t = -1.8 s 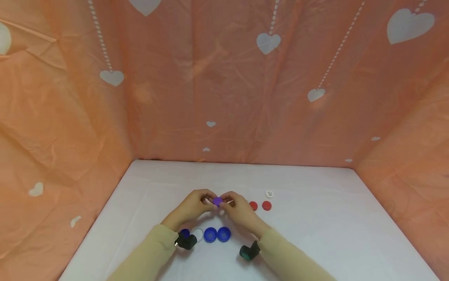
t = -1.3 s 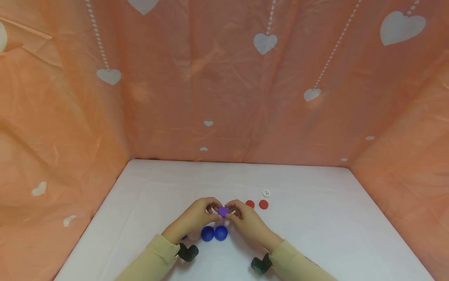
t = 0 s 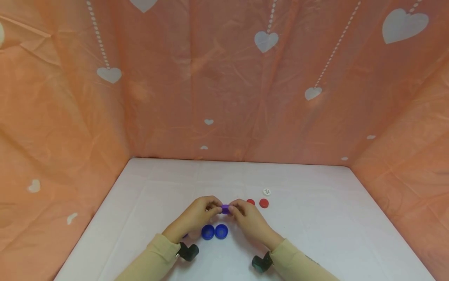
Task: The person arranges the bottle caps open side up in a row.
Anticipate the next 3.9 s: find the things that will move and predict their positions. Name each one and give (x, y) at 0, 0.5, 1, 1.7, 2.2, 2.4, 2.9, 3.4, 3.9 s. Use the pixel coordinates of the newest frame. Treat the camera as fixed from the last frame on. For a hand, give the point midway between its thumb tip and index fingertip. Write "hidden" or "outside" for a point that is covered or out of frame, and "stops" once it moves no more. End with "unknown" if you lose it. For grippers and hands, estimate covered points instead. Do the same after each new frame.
purple bottle cap: (225, 209) (227, 212) (229, 213) (231, 216) (234, 222) (234, 224) (235, 229) stops
left hand: (219, 209) (221, 211) (224, 212) (227, 218) (230, 224) (231, 227) (231, 233) stops
right hand: (225, 209) (227, 210) (228, 215) (231, 217) (232, 224) (232, 227) (233, 232) stops

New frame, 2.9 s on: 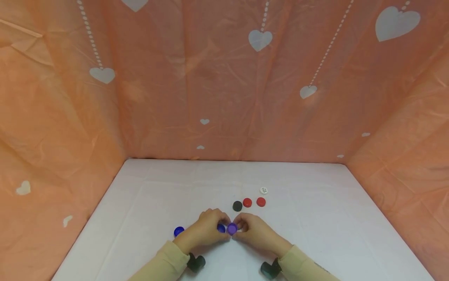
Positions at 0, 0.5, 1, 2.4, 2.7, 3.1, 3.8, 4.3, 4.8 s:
left hand: (228, 233) (226, 234) (226, 233) (230, 213) (229, 214) (229, 214) (229, 213) (233, 211) (235, 213)
right hand: (230, 231) (229, 232) (229, 233) (236, 210) (233, 213) (233, 212) (233, 211) (236, 209) (238, 212)

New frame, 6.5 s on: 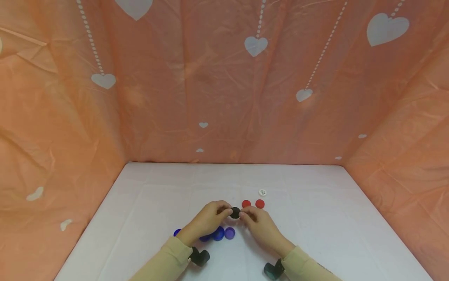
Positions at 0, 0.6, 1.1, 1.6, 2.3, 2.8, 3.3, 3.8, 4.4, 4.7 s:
black bottle cap: (235, 212) (235, 213) (236, 213) (237, 214) (240, 219) (242, 226) (241, 231) stops
left hand: (230, 212) (230, 211) (230, 212) (232, 216) (236, 222) (238, 230) (237, 236) stops
right hand: (236, 215) (236, 213) (235, 215) (235, 215) (238, 222) (239, 228) (239, 233) stops

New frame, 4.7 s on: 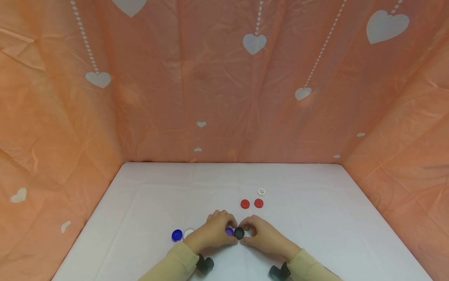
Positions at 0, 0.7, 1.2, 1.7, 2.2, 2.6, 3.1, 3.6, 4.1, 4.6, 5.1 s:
left hand: (234, 236) (237, 211) (239, 210) (237, 212) (237, 212) (238, 213) (239, 213) (240, 213) (239, 212) stops
right hand: (237, 235) (245, 209) (244, 206) (241, 213) (241, 212) (240, 212) (241, 211) (243, 212) (245, 213) (244, 210) (243, 209)

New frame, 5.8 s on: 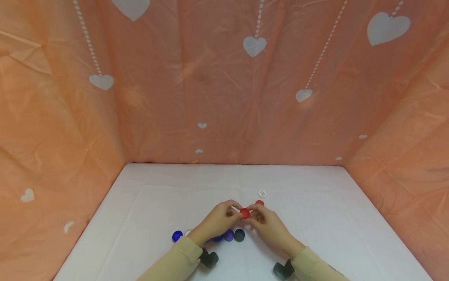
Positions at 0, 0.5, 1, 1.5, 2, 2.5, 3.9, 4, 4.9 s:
red bottle cap: (245, 213) (248, 221) (250, 230) stops
left hand: (240, 214) (245, 224) (247, 236) (245, 238) (247, 237) (249, 217) (252, 210) stops
right hand: (243, 216) (246, 224) (249, 233) (248, 236) (248, 236) (257, 211) stops

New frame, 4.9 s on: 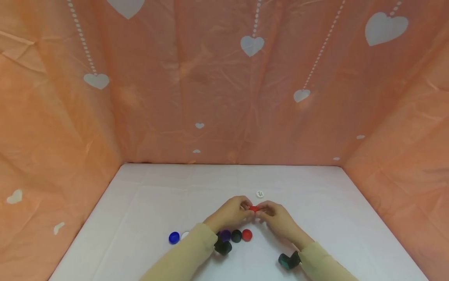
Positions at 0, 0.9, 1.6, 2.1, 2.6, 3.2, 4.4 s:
red bottle cap: (254, 208) (254, 215) (257, 217) (258, 227) (258, 234) stops
left hand: (251, 212) (250, 215) (253, 219) (254, 231) (253, 238) (252, 238) (251, 199)
right hand: (253, 212) (255, 215) (256, 219) (256, 231) (256, 237) (256, 237) (260, 194)

